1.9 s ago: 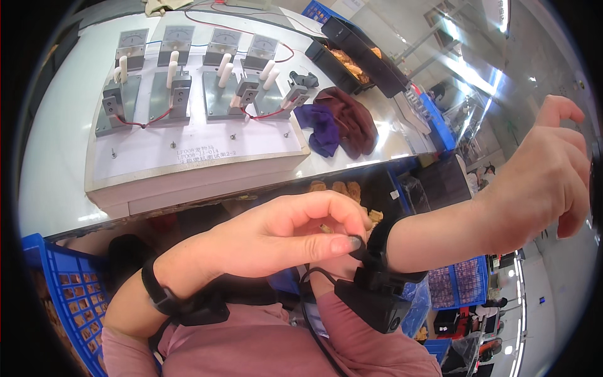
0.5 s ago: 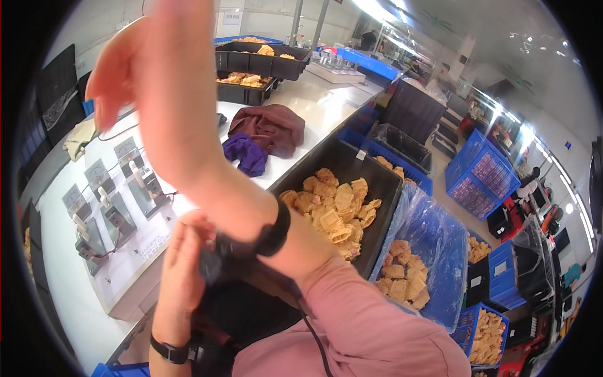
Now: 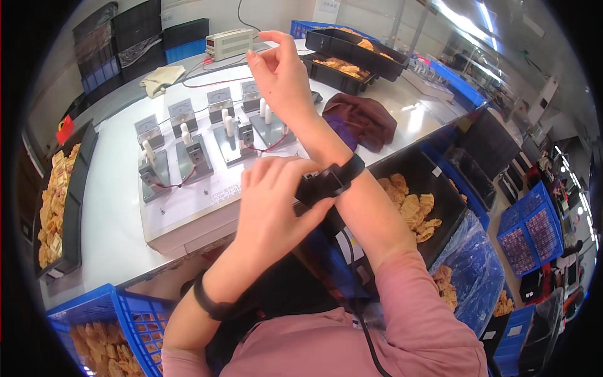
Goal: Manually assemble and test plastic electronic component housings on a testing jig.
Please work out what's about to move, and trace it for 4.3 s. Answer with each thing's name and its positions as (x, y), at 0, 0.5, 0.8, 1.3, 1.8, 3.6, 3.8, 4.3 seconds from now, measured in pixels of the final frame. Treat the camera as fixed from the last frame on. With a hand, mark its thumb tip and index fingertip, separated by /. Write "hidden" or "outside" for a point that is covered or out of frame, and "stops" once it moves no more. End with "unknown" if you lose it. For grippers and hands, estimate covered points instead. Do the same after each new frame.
left hand: (322, 198)/(316, 171) (309, 197)/(318, 167) (314, 207)/(324, 173) (316, 201)/(319, 169) (326, 223)/(293, 165) (273, 265)/(272, 252) (285, 288)/(282, 275) (301, 315)/(290, 300)
right hand: (248, 58)/(264, 39) (257, 61)/(268, 49) (288, 56)/(285, 55) (258, 77)/(265, 55) (329, 53)/(330, 49) (193, 362)/(210, 334) (188, 366)/(207, 339) (196, 323)/(223, 326)

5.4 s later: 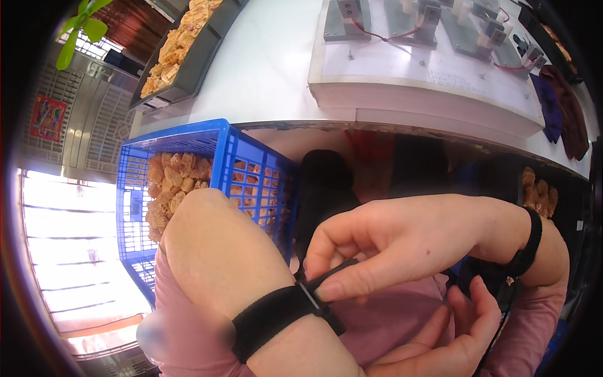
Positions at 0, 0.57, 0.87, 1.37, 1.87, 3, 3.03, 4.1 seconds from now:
left hand: (442, 302)/(452, 281) (439, 315)/(444, 303) (444, 314)/(446, 304) (424, 301)/(430, 293) (432, 295)/(439, 280) (434, 286)/(440, 273) (434, 286)/(441, 273) (444, 308)/(465, 297)
right hand: (328, 291)/(315, 284) (330, 297)/(315, 283) (334, 288)/(318, 273) (331, 299)/(318, 275) (327, 293)/(325, 284) (330, 318)/(293, 272) (331, 318)/(295, 272) (340, 317)/(309, 277)

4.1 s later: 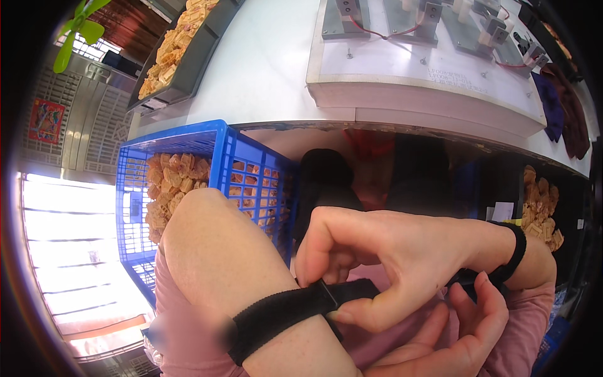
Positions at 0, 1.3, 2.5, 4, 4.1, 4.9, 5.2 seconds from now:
left hand: (443, 302)/(463, 291) (446, 267)/(472, 242) (490, 169)/(504, 133) outside outside outside outside
right hand: (341, 311)/(311, 271) (345, 265)/(327, 246) (320, 289)/(284, 272) (307, 53)/(278, 73) (288, 66)/(277, 74) (271, 65)/(266, 95) outside

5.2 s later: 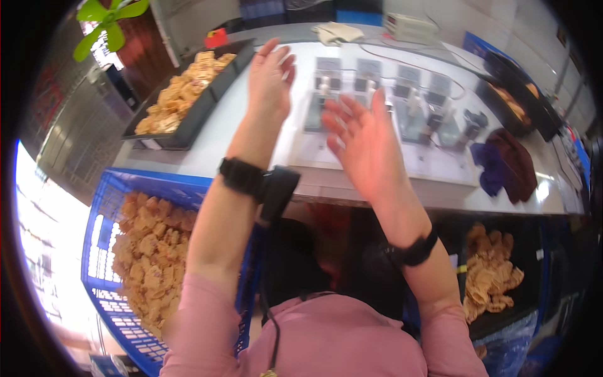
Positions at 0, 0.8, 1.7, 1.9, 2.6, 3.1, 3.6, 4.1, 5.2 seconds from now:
tan plastic component housing: hidden hidden hidden hidden (154, 251) (188, 139) (263, 114) (263, 114) (331, 75)
left hand: (285, 50)/(276, 41) (430, 205)/(433, 187) (151, 244)/(146, 241) (174, 258)/(165, 251) (152, 248)/(153, 250) (174, 150)/(194, 138) (255, 118)/(264, 113) (264, 128)/(257, 108) (314, 102)/(341, 85)
right hand: (380, 90)/(339, 98) (498, 67)/(486, 53) (487, 128)/(477, 139) (493, 130)/(488, 145) (499, 134)/(494, 136) (463, 139)/(459, 141) (466, 139)/(465, 136) (341, 122)/(342, 103) (325, 138)/(326, 118)

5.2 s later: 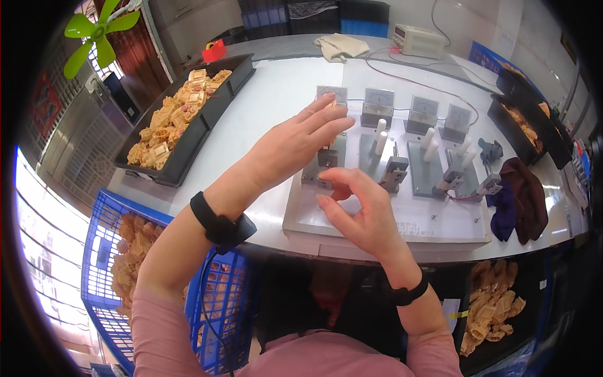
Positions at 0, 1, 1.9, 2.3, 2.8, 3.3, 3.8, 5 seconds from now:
tan plastic component housing: (334, 111) (327, 136) stops
tan plastic component housing: hidden hidden (129, 235) (218, 144) (314, 119) (334, 106) (384, 133) (382, 140)
left hand: (312, 144)/(345, 126) (181, 291)/(171, 282) (124, 239)/(133, 228) (183, 148)/(222, 129) (302, 131)/(300, 102) (332, 130)/(325, 97) (369, 154)/(393, 117) (188, 309)/(178, 303)
right hand: (325, 200)/(325, 176) (350, 200)/(349, 197) (359, 200)/(355, 197) (396, 194)/(400, 176) (391, 196)/(404, 167) (386, 205)/(390, 182) (388, 206)/(393, 184) (442, 182)/(440, 179)

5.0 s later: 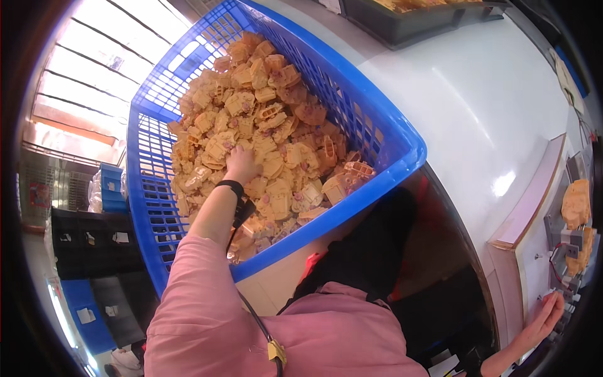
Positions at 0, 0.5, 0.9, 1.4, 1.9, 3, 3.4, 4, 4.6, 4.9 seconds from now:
tan plastic component housing: hidden hidden (274, 166) (277, 149) (274, 127) hidden hidden hidden hidden hidden
left hand: (257, 168)/(250, 155) (259, 169)/(256, 155) (266, 177)/(265, 157) (278, 163)/(271, 138) (264, 127)/(273, 124) unknown

